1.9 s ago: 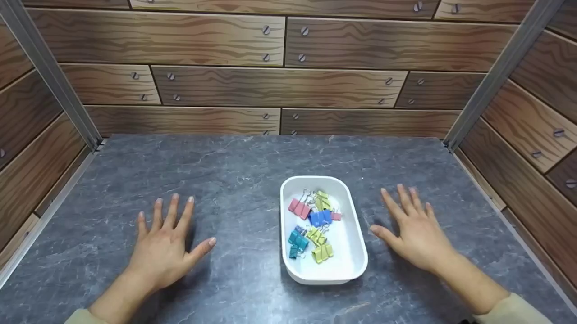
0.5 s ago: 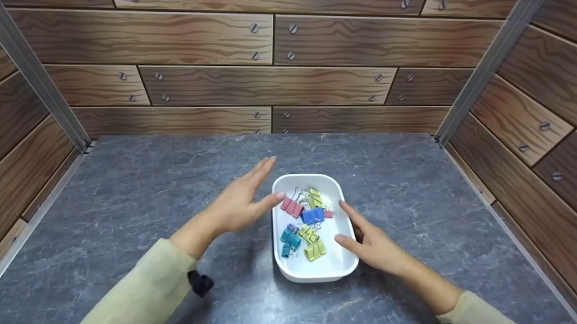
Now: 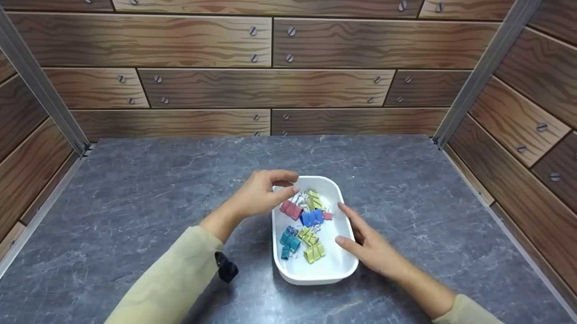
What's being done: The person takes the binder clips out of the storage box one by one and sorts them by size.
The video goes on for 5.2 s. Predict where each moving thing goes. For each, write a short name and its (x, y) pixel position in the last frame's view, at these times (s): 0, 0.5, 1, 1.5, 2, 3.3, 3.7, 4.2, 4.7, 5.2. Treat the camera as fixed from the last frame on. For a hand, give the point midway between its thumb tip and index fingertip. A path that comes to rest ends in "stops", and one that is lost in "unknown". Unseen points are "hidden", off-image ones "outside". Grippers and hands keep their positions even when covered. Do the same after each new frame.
large pink binder clip: (291, 210) (291, 210) (291, 210) (290, 210) (290, 210) (257, 190) (235, 200) (239, 212) (245, 215) (247, 215)
left hand: (307, 187) (309, 191) (310, 192) (309, 194) (311, 195) (269, 173) (247, 184) (251, 197) (257, 198) (258, 199)

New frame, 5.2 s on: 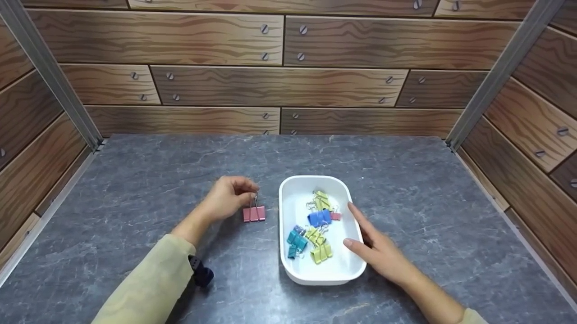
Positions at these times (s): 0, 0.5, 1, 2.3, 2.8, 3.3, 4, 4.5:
large pink binder clip: (254, 213) (255, 206) (257, 201) hidden (254, 200) stops
left hand: (265, 197) (266, 189) (269, 185) (314, 188) (323, 198) stops

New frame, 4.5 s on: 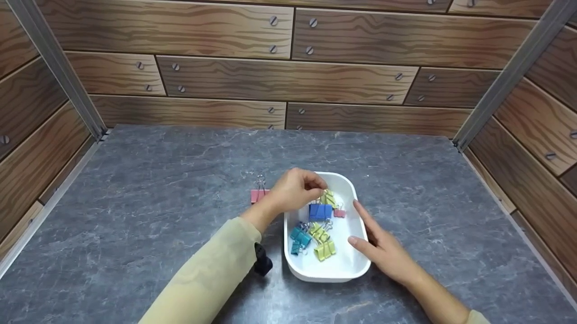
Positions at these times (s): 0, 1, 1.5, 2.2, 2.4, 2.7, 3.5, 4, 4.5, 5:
large blue binder clip: (320, 212) (279, 183) (240, 180) (232, 188) (232, 190) (232, 192) (237, 194) stops
left hand: (332, 195) (289, 166) (251, 163) (241, 171) (240, 174) (241, 176) (246, 178) stops

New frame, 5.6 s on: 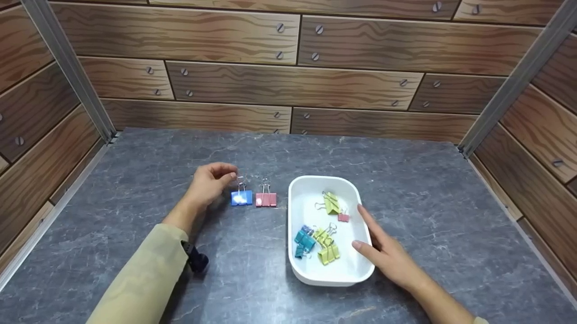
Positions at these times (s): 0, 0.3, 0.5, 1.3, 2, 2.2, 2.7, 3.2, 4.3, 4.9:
large yellow binder clip: (331, 203) (331, 203) (331, 203) (331, 203) (331, 203) (331, 203) (331, 203) (335, 208) (324, 189) (284, 172)
left hand: (245, 177) (257, 166) (272, 164) (337, 184) (341, 193) (341, 195) (340, 202) (338, 204) (326, 177) (286, 160)

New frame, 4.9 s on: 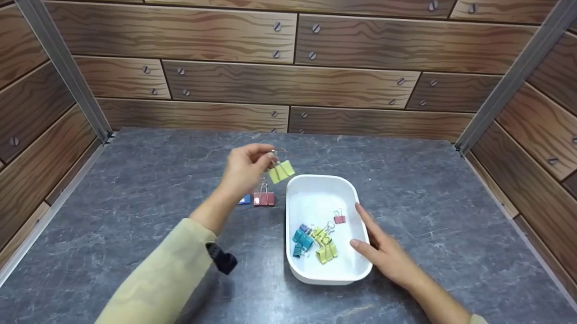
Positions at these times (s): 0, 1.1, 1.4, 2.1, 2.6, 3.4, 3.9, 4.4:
large yellow binder clip: (281, 171) (214, 175) (209, 184) (212, 195) stops
left hand: (283, 159) (217, 162) (213, 171) (221, 179) (224, 181) (224, 180) (216, 175) (237, 161)

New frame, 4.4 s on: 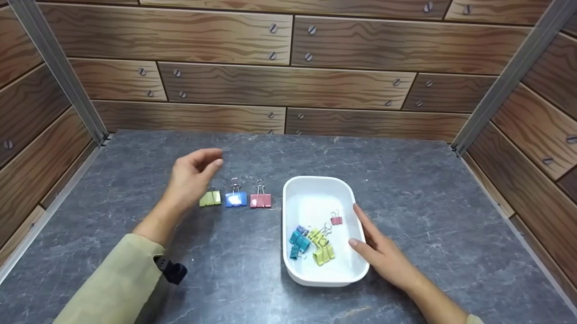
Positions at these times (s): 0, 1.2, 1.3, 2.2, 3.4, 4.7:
large teal binder clip: (299, 240) (299, 240) (299, 240) (299, 240) (300, 243) (298, 214)
left hand: (233, 163) (320, 216) (320, 220) (317, 237) (314, 237) (310, 203)

